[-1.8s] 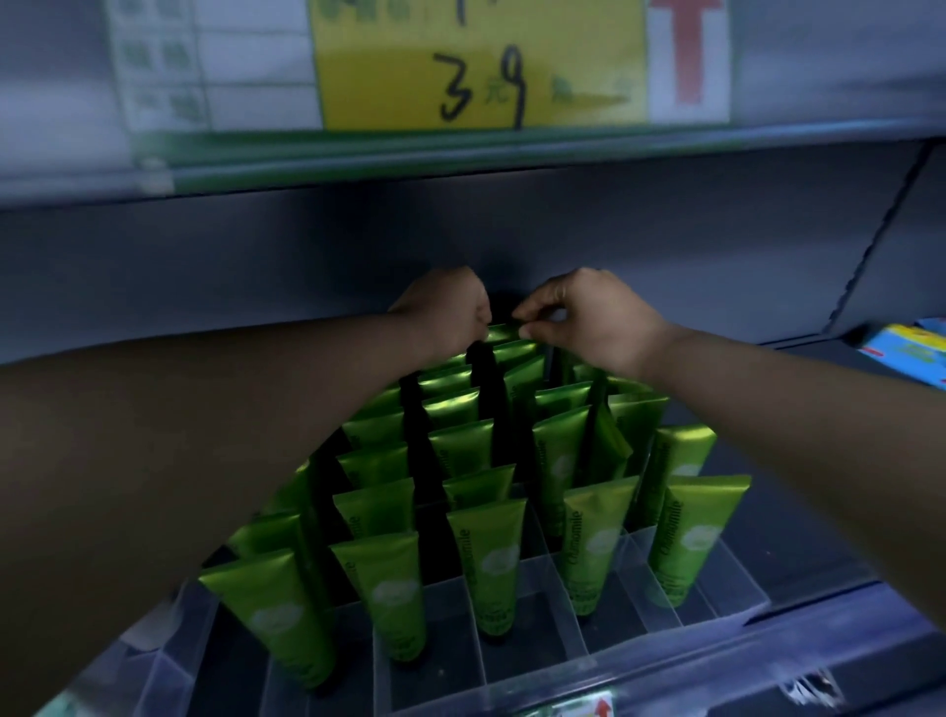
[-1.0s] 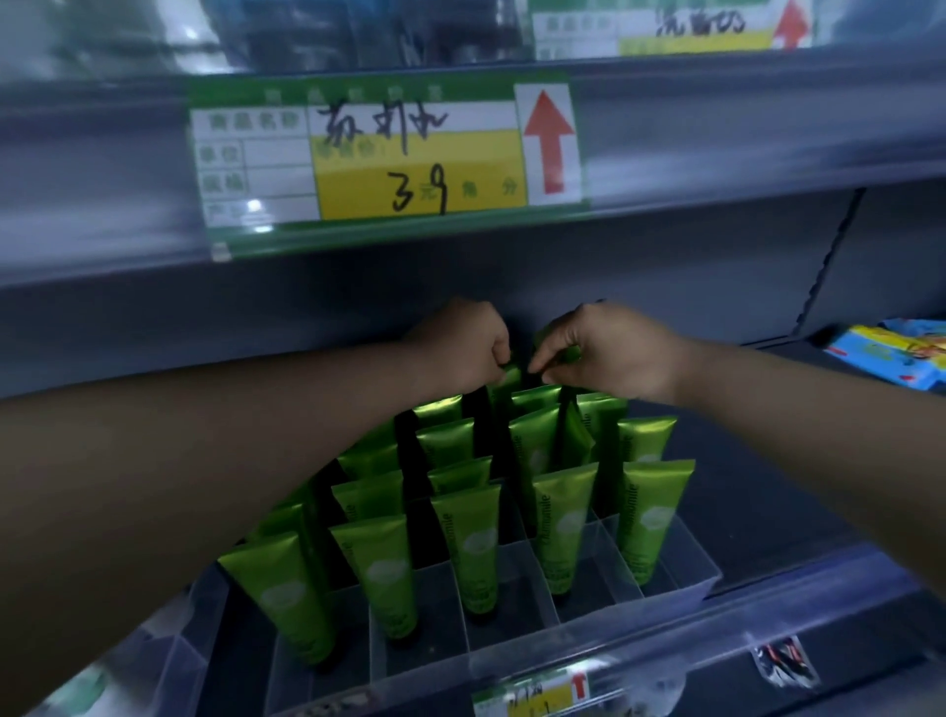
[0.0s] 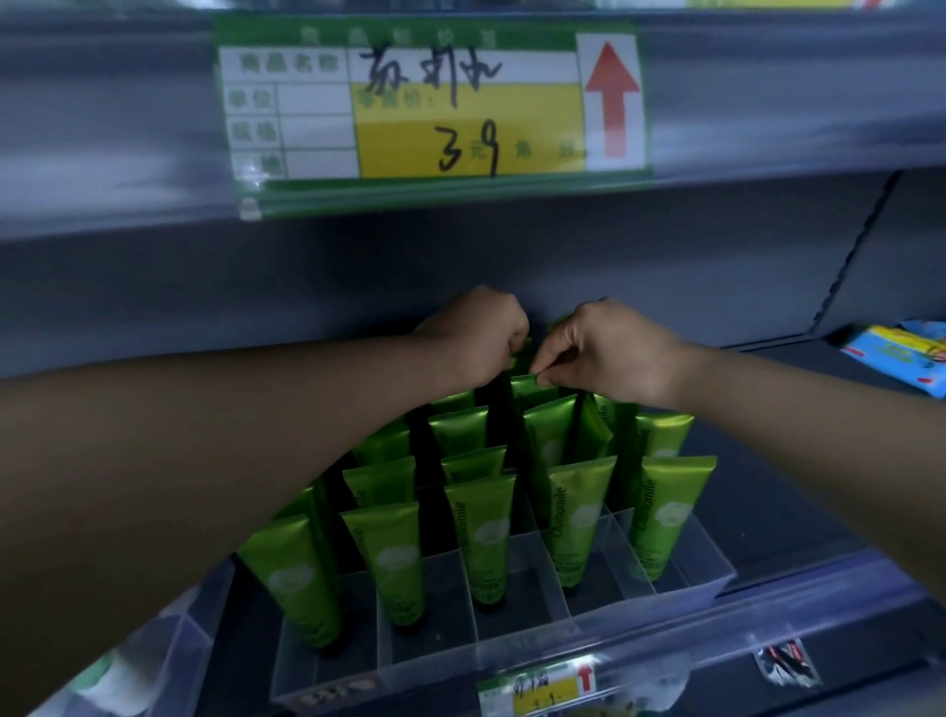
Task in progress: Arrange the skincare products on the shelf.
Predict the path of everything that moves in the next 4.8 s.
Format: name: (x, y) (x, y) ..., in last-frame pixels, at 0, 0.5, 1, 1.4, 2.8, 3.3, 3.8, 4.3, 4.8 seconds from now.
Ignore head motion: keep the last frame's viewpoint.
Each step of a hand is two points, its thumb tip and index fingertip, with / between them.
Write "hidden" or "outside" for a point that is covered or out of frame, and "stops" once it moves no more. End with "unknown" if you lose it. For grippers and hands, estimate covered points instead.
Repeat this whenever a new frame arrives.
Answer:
green skincare tube: (529, 390) (525, 394) (521, 368) hidden hidden hidden hidden hidden hidden
left hand: (501, 357)/(513, 358) (495, 359)/(506, 361) (505, 335)/(530, 335) (544, 406)/(546, 387) (515, 396)/(529, 405) (528, 386)/(533, 395) (612, 366)/(620, 361) (649, 414)/(663, 406) (630, 414)/(636, 416)
right hand: (539, 378)/(525, 370) (532, 383)/(517, 373) (596, 350)/(569, 343) (618, 415)/(584, 399) (552, 431)/(537, 425) (575, 406)/(552, 389) (697, 402)/(691, 390) (691, 472)/(682, 466) (692, 467)/(678, 458)

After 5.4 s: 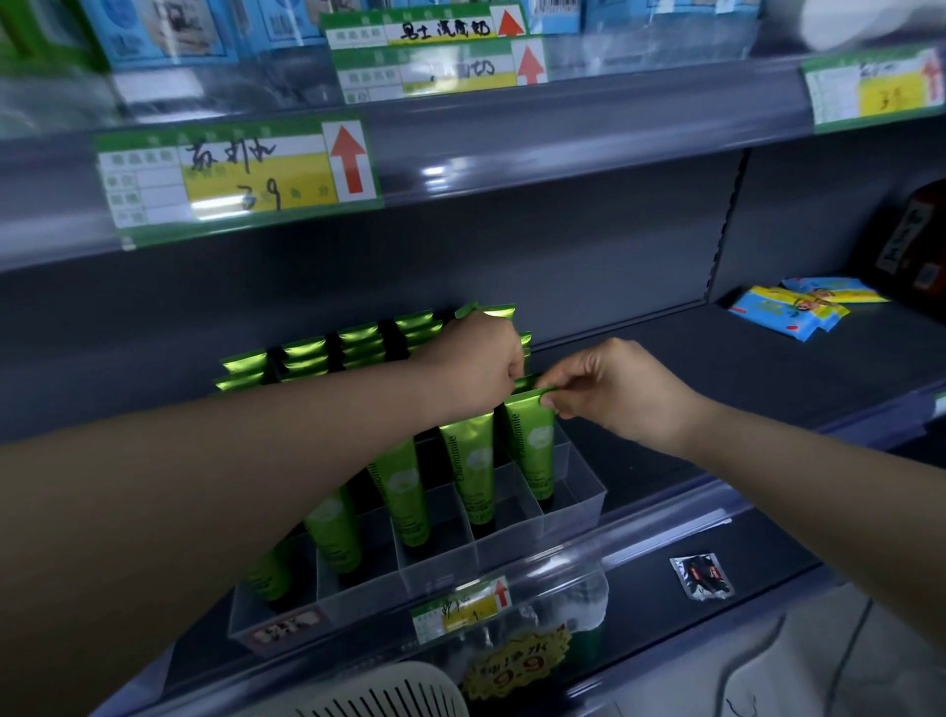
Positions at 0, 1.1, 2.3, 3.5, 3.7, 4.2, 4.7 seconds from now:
green skincare tube: (500, 315) (500, 315) (500, 315) (494, 317) (479, 321) stops
left hand: (506, 374)/(519, 375) (485, 332)/(497, 328) (473, 339)/(485, 341) (452, 296)/(462, 303) (471, 300)/(479, 297) (474, 312)/(485, 316) (462, 315)/(471, 314)
right hand: (542, 400)/(535, 396) (531, 363)/(522, 353) (515, 355)/(513, 354) (522, 315)/(505, 314) (504, 327)/(492, 319) (493, 333)/(488, 327) (492, 331)/(487, 327)

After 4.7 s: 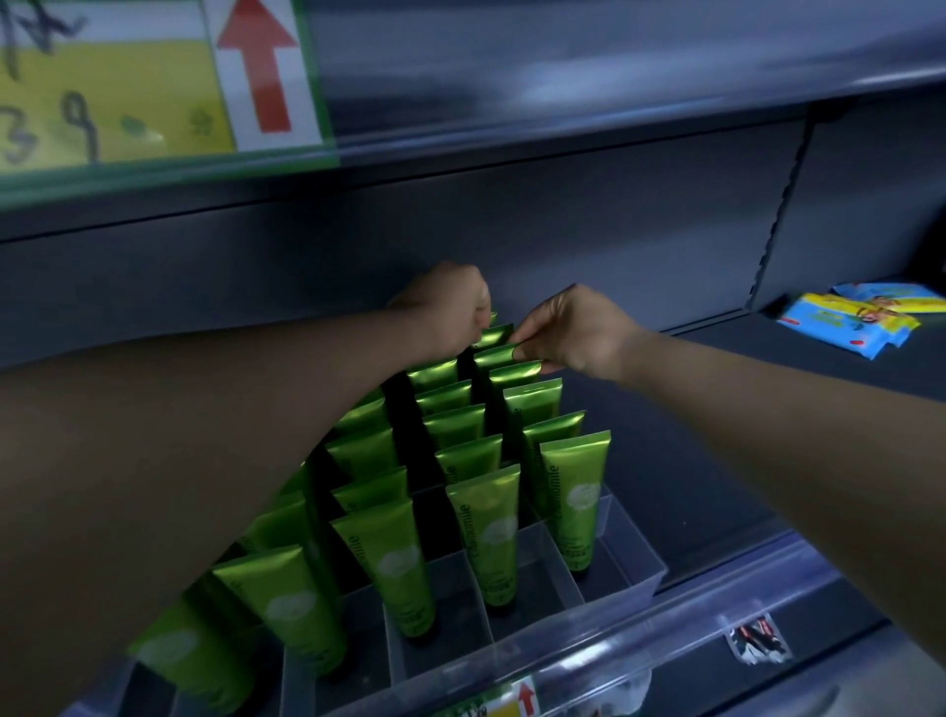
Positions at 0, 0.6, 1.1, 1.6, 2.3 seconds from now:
left hand: (475, 331)/(485, 330) (468, 327)/(477, 332) (468, 299)/(478, 305) (462, 318)/(463, 307) (452, 313)/(458, 320)
right hand: (512, 353)/(506, 347) (514, 353)/(504, 347) (538, 338)/(524, 334) (503, 320)/(504, 315) (502, 316)/(499, 314)

